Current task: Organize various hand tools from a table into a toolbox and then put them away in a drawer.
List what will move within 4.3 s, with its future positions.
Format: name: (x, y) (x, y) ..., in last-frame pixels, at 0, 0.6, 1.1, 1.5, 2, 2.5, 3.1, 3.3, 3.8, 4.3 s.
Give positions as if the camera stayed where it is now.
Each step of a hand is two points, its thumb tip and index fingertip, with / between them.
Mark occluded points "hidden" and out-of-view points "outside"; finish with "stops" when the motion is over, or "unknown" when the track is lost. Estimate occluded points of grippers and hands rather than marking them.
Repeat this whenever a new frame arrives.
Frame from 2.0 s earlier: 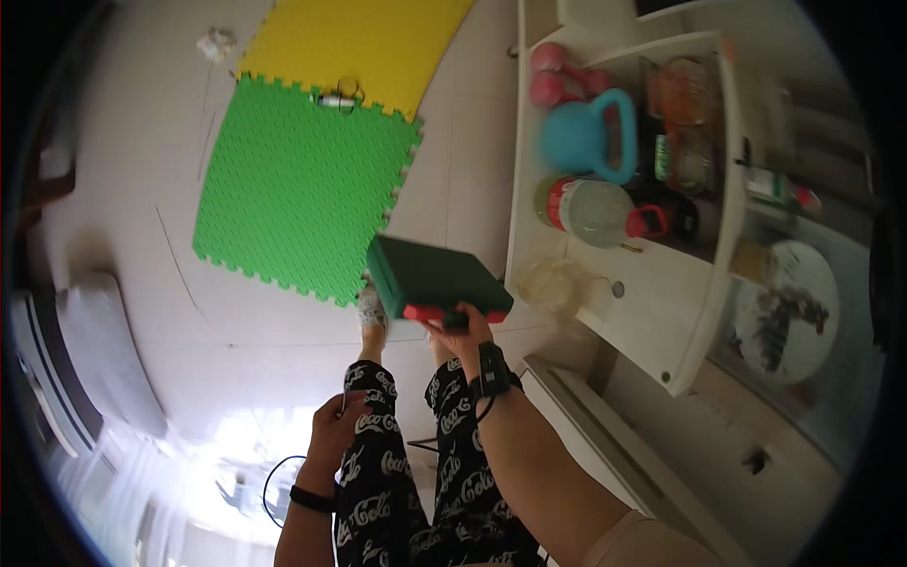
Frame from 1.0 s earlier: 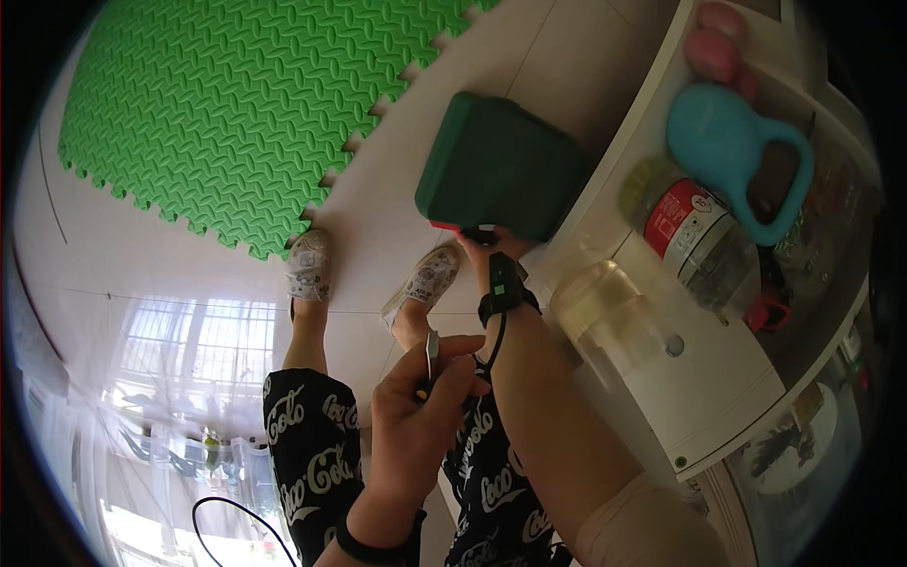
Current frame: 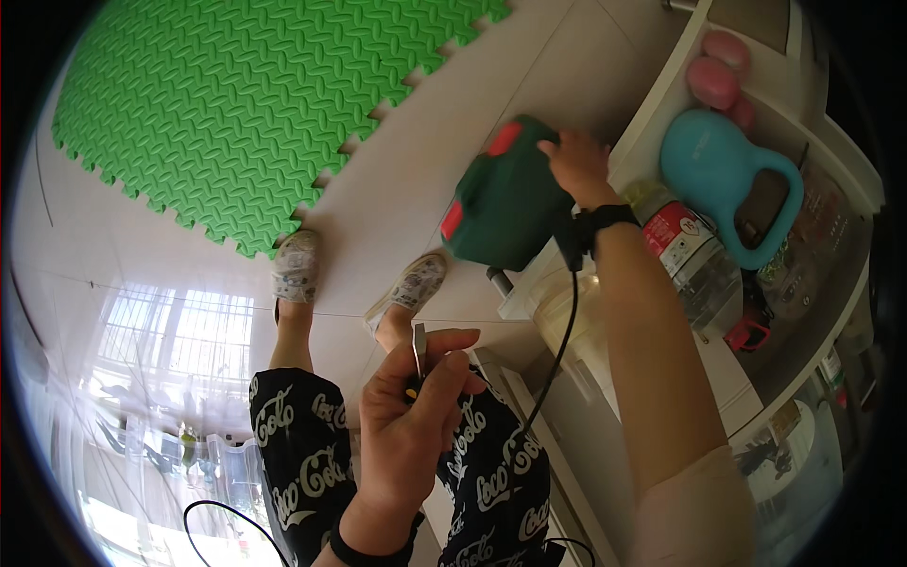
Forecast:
green toolbox with red latches: (510, 194) (528, 195) (575, 167) hidden hidden hidden hidden hidden hidden hidden
stubby flathead screwdriver: (418, 360) (423, 349) (418, 354) (444, 386) (383, 412) hidden hidden hidden hidden hidden
left hand: (456, 356)/(467, 338) (459, 349)/(471, 331) (453, 354)/(466, 335) (473, 383)/(487, 369) (405, 416)/(409, 394) outside unknown
right hand: (535, 151)/(556, 133) (469, 244)/(465, 226) (529, 229)/(542, 197) (527, 183)/(535, 166) (369, 420)/(359, 408) outside outside (504, 542)/(513, 545) unknown

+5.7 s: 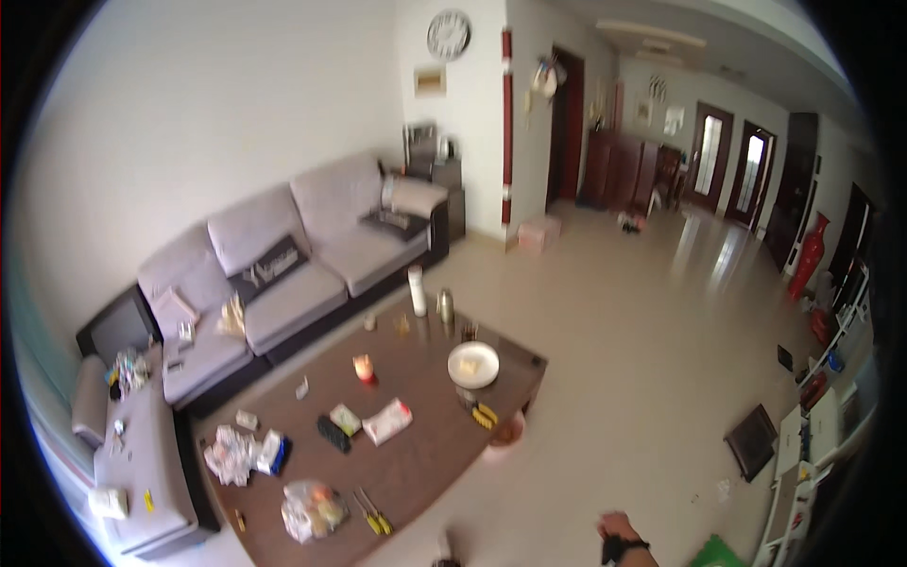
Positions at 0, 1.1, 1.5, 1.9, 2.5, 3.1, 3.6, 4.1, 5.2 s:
pair of yellow and black screwdrivers: (374, 516) (367, 521) (374, 516) (427, 464) (507, 446) (609, 455) (565, 480) (576, 469) (702, 550)
yellow and black pliers: (479, 411) (469, 401) (479, 410) (463, 441) (503, 448) (609, 455) (558, 492) (576, 466) (703, 553)
small clear tester screwdriver: (462, 395) (462, 395) (462, 395) (462, 395) (462, 395) (462, 395) (447, 416) hidden hidden
left hand: outside (392, 536)/(367, 540) (389, 537)/(372, 535) (445, 481)/(438, 483) (513, 478)/(497, 462) (477, 431)/(476, 435) (436, 409)/(437, 413) (507, 447)/(506, 449) (805, 366)/(799, 401)
right hand: (601, 526)/(606, 525) (481, 415)/(493, 402) (486, 421)/(496, 410) (468, 454)/(467, 457) (500, 458)/(497, 462) (611, 461)/(602, 463) (553, 486)/(542, 489) (572, 466)/(561, 465) (703, 561)/(700, 560)

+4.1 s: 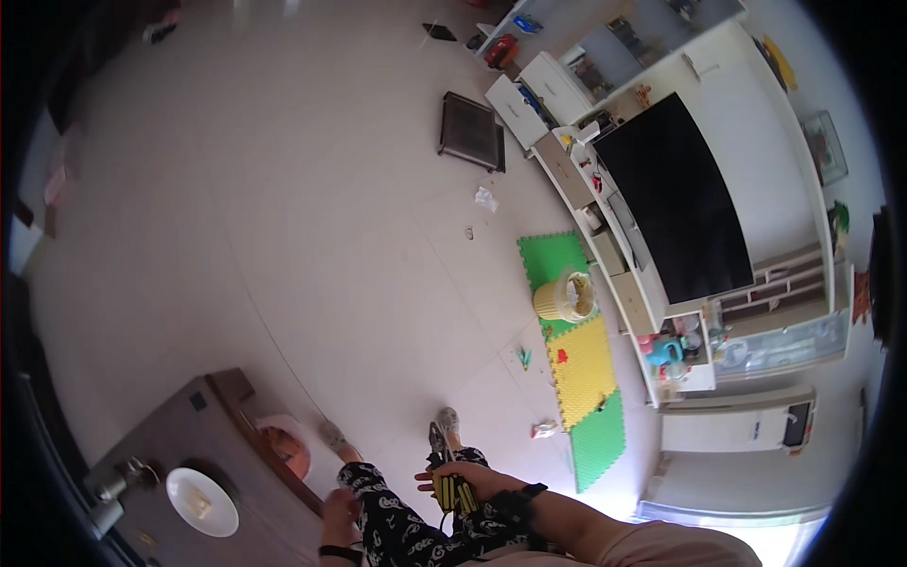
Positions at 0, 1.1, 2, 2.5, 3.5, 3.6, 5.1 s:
pair of yellow and black screwdrivers: (461, 490) (607, 366) (624, 241) (613, 201) (611, 203) (608, 202) (575, 176)
yellow and black pliers: (442, 473) (607, 355) (625, 237) (610, 200) (611, 203) (608, 202) (574, 178)
left hand: (345, 496)/(346, 497) (688, 158)/(680, 201) (675, 48)/(703, 67) (643, 6)/(654, 20) (667, 83)/(666, 83) (662, 82)/(661, 81) (542, 163)/(547, 162)
right hand: (436, 474)/(422, 479) (617, 352)/(609, 349) (630, 236)/(625, 236) (621, 203)/(616, 203) (613, 203)/(609, 204) (612, 203)/(608, 204) (579, 177)/(567, 178)

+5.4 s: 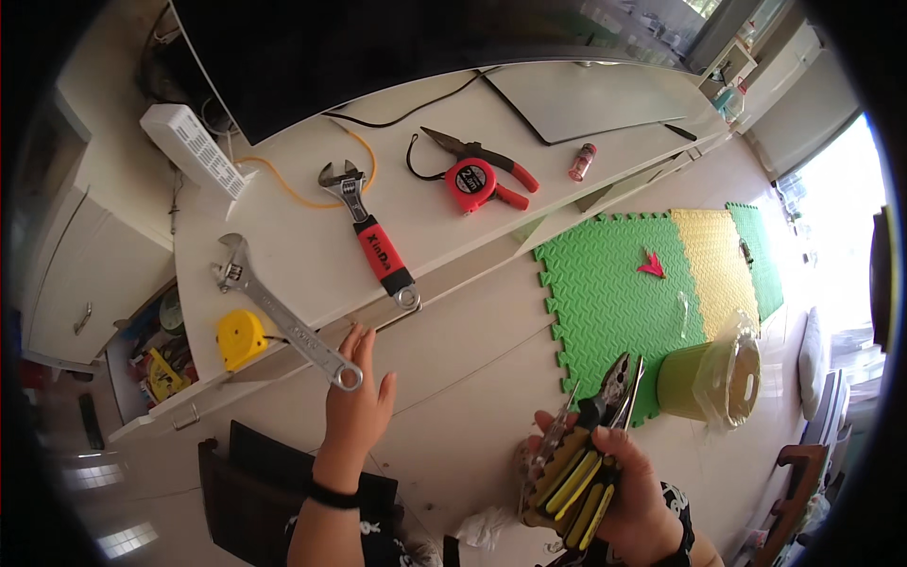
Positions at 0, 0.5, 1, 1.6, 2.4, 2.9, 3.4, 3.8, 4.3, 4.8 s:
pair of yellow and black screwdrivers: (590, 479) (613, 487) (612, 482) (599, 497) (576, 506) (583, 492) (655, 449) (656, 465) (620, 468) (519, 513)
yellow and black pliers: (580, 431) (607, 438) (602, 436) (590, 446) (571, 454) (569, 441) (644, 410) (645, 417) (599, 420) (487, 467)
small clear tester screwdriver: (554, 431) (579, 439) (574, 438) (565, 447) (545, 456) (547, 439) (626, 401) (624, 408) (574, 414) (468, 474)
wide drawer with beige front: (380, 309) (378, 314) (415, 376) (435, 462) (453, 516) (461, 529) (473, 522) (476, 522) (462, 523) (462, 530)
left hand: (391, 377)/(369, 330) (406, 366)/(385, 328) (441, 440)/(416, 394) (410, 493)/(398, 481) (426, 537)/(428, 508) (440, 543)/(444, 520) (456, 555)/(436, 536) (453, 554)/(435, 537) (446, 543)/(443, 527) (452, 545)/(453, 520)
right hand: (594, 436)/(560, 425) (629, 437)/(601, 422) (628, 432)/(593, 419) (616, 446)/(583, 431) (587, 458)/(562, 441) (591, 440)/(562, 425) (684, 393)/(646, 383) (688, 404)/(648, 390) (641, 412)/(593, 394) (500, 492)/(480, 455)

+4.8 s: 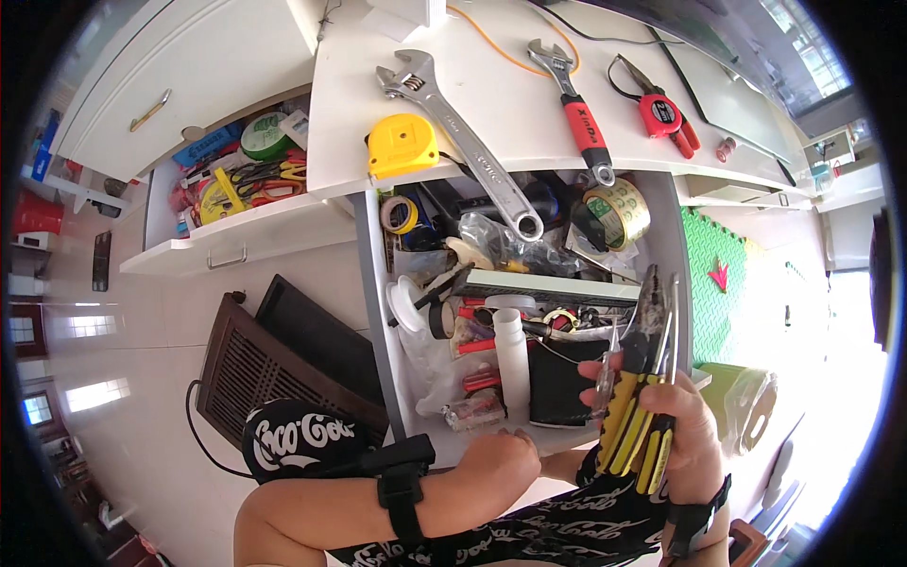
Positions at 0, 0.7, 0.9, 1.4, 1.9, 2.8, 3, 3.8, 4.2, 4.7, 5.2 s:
pair of yellow and black screwdrivers: (649, 422) (634, 283) (602, 261) (693, 313) (667, 293) (660, 277) (661, 277) (649, 279) (653, 280) (657, 281) (660, 298)
yellow and black pliers: (632, 366) (606, 239) (588, 238) (666, 279) (659, 255) hidden hidden hidden hidden hidden hidden
wide drawer with beige front: (531, 451) (545, 438) (543, 438) (544, 437) (534, 445) (537, 446) (541, 445) (525, 448) (548, 443) (540, 443) (535, 441)
left hand: (504, 468)/(513, 440) (508, 470)/(514, 438) (506, 469)/(514, 433) (509, 465)/(514, 435) (499, 465)/(504, 440) (503, 467)/(508, 437) (506, 466)/(515, 435) (497, 471)/(491, 460) (517, 474)/(512, 460) stops
right hand: (650, 390)/(617, 356) (626, 284)/(619, 225) (616, 276)/(597, 226) (676, 319)/(678, 278) (648, 279)/(673, 250) (653, 294)/(666, 262) (659, 297)/(672, 266) (642, 306)/(656, 246) (654, 301)/(648, 248) (654, 307)/(654, 268) (636, 125)/(662, 76)

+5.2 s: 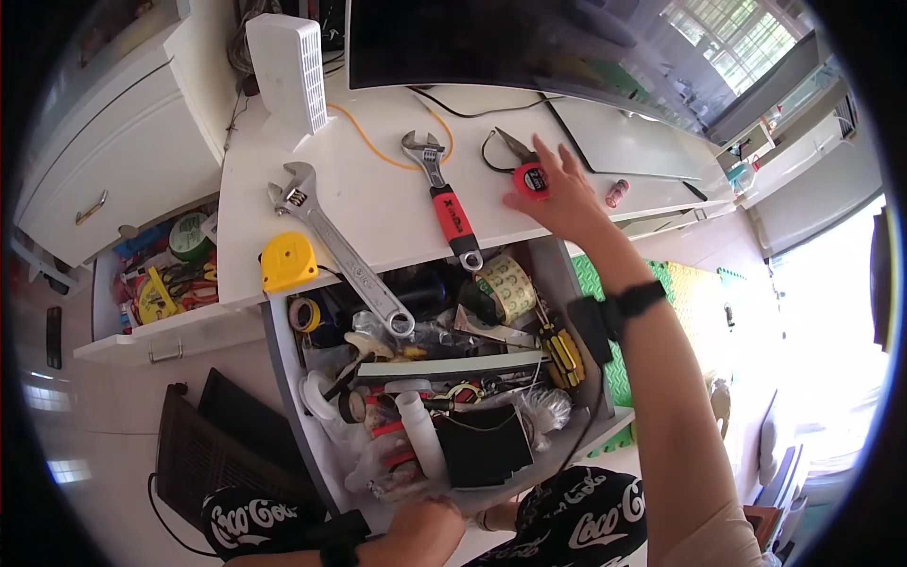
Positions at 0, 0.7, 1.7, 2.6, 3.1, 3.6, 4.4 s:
red tape measure and red-handled pliers: (534, 177) (520, 343) (361, 455) (368, 457) stops
yellow tape measure: (288, 262) (288, 262) (288, 262) (343, 424) (339, 416) stops
large silver adjustable wrench: (340, 251) (340, 251) (340, 251) (340, 251) (335, 241) (364, 280) (452, 332)
right hand: (518, 195)/(542, 139) (518, 365)/(506, 328) (374, 475)/(368, 442) (353, 440)/(321, 411) (377, 311)/(375, 259) (486, 364)/(451, 281) (491, 345)/(490, 326)

